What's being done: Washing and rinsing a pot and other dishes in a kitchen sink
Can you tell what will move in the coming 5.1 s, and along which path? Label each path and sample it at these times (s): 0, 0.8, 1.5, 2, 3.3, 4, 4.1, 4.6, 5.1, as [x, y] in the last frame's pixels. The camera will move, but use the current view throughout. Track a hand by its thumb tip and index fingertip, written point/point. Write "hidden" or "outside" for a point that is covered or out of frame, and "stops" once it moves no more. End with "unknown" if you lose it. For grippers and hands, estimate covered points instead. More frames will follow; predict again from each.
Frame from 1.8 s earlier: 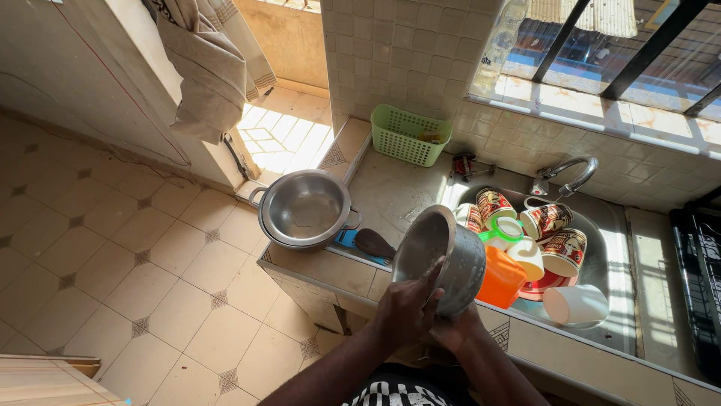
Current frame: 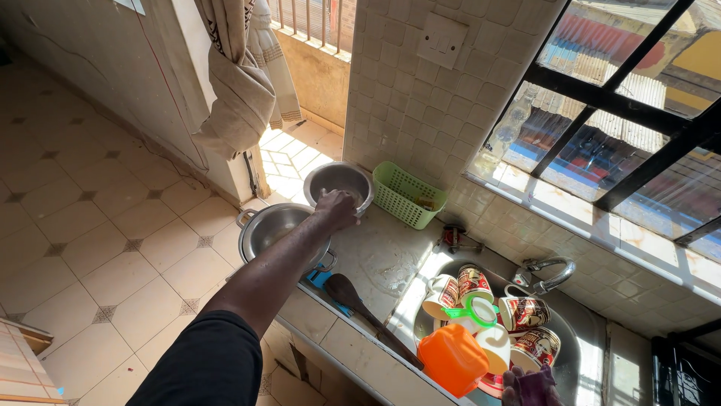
shallow steel bowl: [275, 233] [288, 247] [281, 251] [274, 245] [410, 266] [372, 348] [373, 342] [372, 329] [362, 331]
purple scouring pad: [534, 387] outside outside outside outside [374, 341] [360, 334] [370, 326] [378, 319]
left hand: [359, 223]/[354, 209] [273, 231]/[267, 217] [302, 211]/[307, 209] [285, 207]/[287, 198] [406, 242]/[410, 255] [341, 327]/[370, 298] [345, 327]/[370, 296] [345, 324]/[366, 296] [347, 309]/[373, 294]
right hand: [545, 368]/[516, 368] outside/[487, 391] outside outside outside [362, 367]/[364, 339] [342, 355]/[341, 326] [334, 358]/[325, 355] [356, 367]/[361, 336]

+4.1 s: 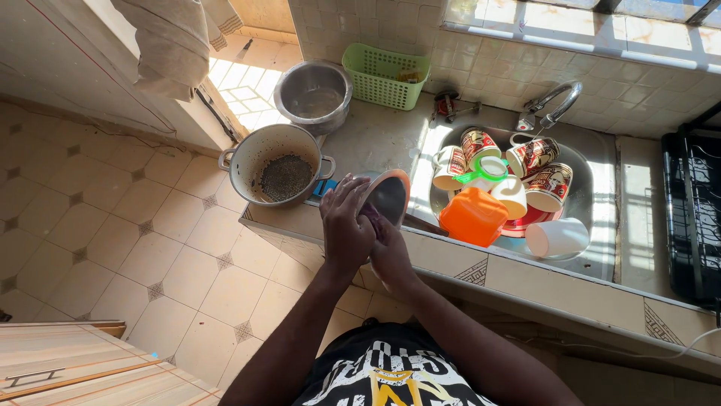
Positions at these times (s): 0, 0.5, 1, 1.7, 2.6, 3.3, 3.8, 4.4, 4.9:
shallow steel bowl: [377, 206] [376, 205] [377, 210] [377, 208] [363, 222] [376, 205] [372, 213] [373, 213] [377, 206]
purple scouring pad: [373, 219] [380, 210] [386, 202] [387, 200] [353, 240] [371, 209] [382, 189] [382, 200] [381, 211]
left hand: [356, 217]/[369, 181] [355, 215]/[366, 182] [353, 201]/[373, 179] [360, 187]/[374, 176] [359, 197]/[377, 174] [354, 190]/[369, 168] [358, 187]/[370, 174] [361, 192]/[374, 173] [360, 191]/[385, 163]
right hand: [363, 241]/[353, 218] [357, 247]/[347, 247] [379, 248]/[375, 223] [372, 254]/[368, 232] [354, 264]/[344, 239] [349, 250]/[332, 239] [382, 229]/[375, 192] [346, 259]/[335, 240] [378, 245]/[374, 218]

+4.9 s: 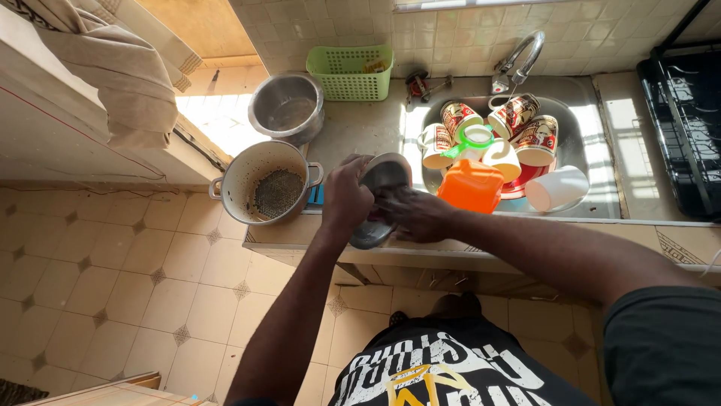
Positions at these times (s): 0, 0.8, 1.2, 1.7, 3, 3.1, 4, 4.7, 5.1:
purple scouring pad: [383, 203] [384, 178] [383, 176] [382, 174] [386, 196] [382, 204] [381, 201] [381, 187] [384, 222]
left hand: [357, 188]/[375, 156] [352, 185]/[372, 160] [353, 185]/[370, 155] [361, 180]/[370, 157] [356, 180]/[373, 154] [353, 184]/[371, 156] [350, 187]/[364, 170] [356, 183]/[364, 167] [355, 186]/[367, 165]
right hand: [388, 237]/[377, 212] [396, 217]/[378, 201] [370, 240]/[356, 225] [398, 215]/[378, 195] [388, 232]/[375, 206] [377, 241]/[368, 212] [379, 242]/[366, 212] [388, 222]/[383, 208] [374, 249]/[369, 226]

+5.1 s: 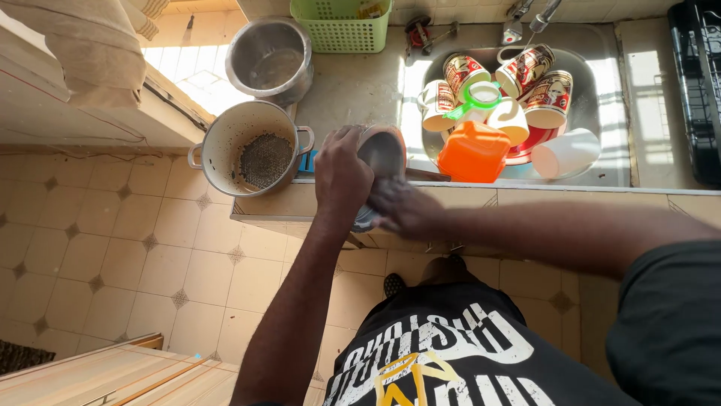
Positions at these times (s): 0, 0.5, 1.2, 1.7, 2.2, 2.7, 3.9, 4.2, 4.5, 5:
shallow steel bowl: [375, 176] [374, 174] [376, 172] [378, 169] [374, 175] [378, 174] [360, 185] [375, 165] [378, 164] [376, 170]
purple scouring pad: [382, 194] [382, 188] [383, 180] [383, 170] [383, 161] [381, 196] [353, 207] [361, 185] [368, 168] [380, 134]
left hand: [350, 155]/[363, 131] [357, 161]/[364, 128] [350, 152]/[370, 127] [355, 149]/[368, 128] [351, 152]/[365, 133] [357, 150]/[366, 136] [353, 153]/[378, 139] [351, 148]/[368, 123] [358, 142]/[371, 119] [356, 138]/[371, 118]
right hand: [371, 223]/[365, 198] [347, 240]/[350, 218] [376, 219]/[364, 188] [354, 211]/[348, 231] [388, 198]/[378, 173] [372, 217]/[372, 208] [358, 232]/[344, 208] [370, 210]/[362, 191] [361, 210]/[346, 225] [391, 178]/[372, 149]

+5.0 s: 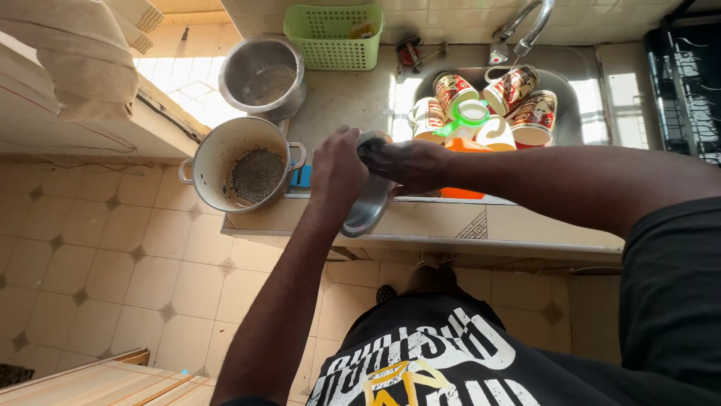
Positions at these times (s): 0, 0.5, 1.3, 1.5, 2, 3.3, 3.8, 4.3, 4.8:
shallow steel bowl: [366, 186] [368, 178] [368, 184] [366, 186] [351, 208] [367, 184] [368, 175] stops
purple scouring pad: [371, 150] hidden hidden hidden [341, 227] [372, 153] [370, 150] [367, 148] [351, 186]
left hand: [347, 155]/[362, 135] [347, 153]/[359, 136] [345, 162]/[358, 140] [342, 168]/[359, 142] [347, 177]/[370, 154] [340, 162]/[360, 137] [340, 158]/[359, 134] [338, 157]/[355, 134] [339, 166]/[353, 139]
right hand: [381, 194]/[363, 165] [347, 240]/[337, 228] [343, 237]/[332, 225] [343, 241]/[337, 229] [347, 254]/[335, 232] [383, 192]/[369, 158] [343, 219]/[323, 217] [382, 191]/[368, 155] [340, 235]/[340, 233]

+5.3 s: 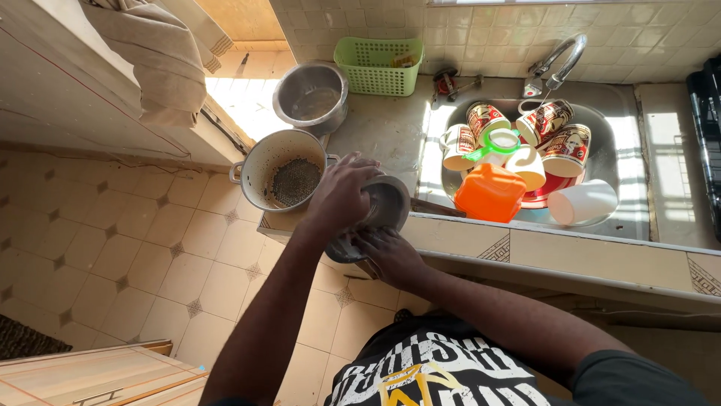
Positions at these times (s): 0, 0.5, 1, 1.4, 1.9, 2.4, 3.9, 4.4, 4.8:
shallow steel bowl: [367, 218] [386, 205] [395, 203] [394, 209] [396, 206] [393, 209] [386, 204] stops
purple scouring pad: [358, 236] [397, 211] [401, 198] [404, 188] [403, 187] [401, 186] hidden [395, 209] [394, 185]
left hand: [357, 193]/[380, 175] [361, 193]/[382, 163] [374, 183]/[388, 161] [376, 180]/[395, 163] [380, 181]/[390, 164] [372, 185]/[388, 170] [365, 182]/[386, 161] stops
right hand: [367, 258]/[354, 240] [399, 245]/[386, 215] [372, 261]/[358, 255] [409, 226]/[395, 206] [366, 245]/[360, 258] [407, 234]/[394, 206] [360, 262]/[362, 227] [395, 245]/[378, 221] [403, 230]/[388, 204]

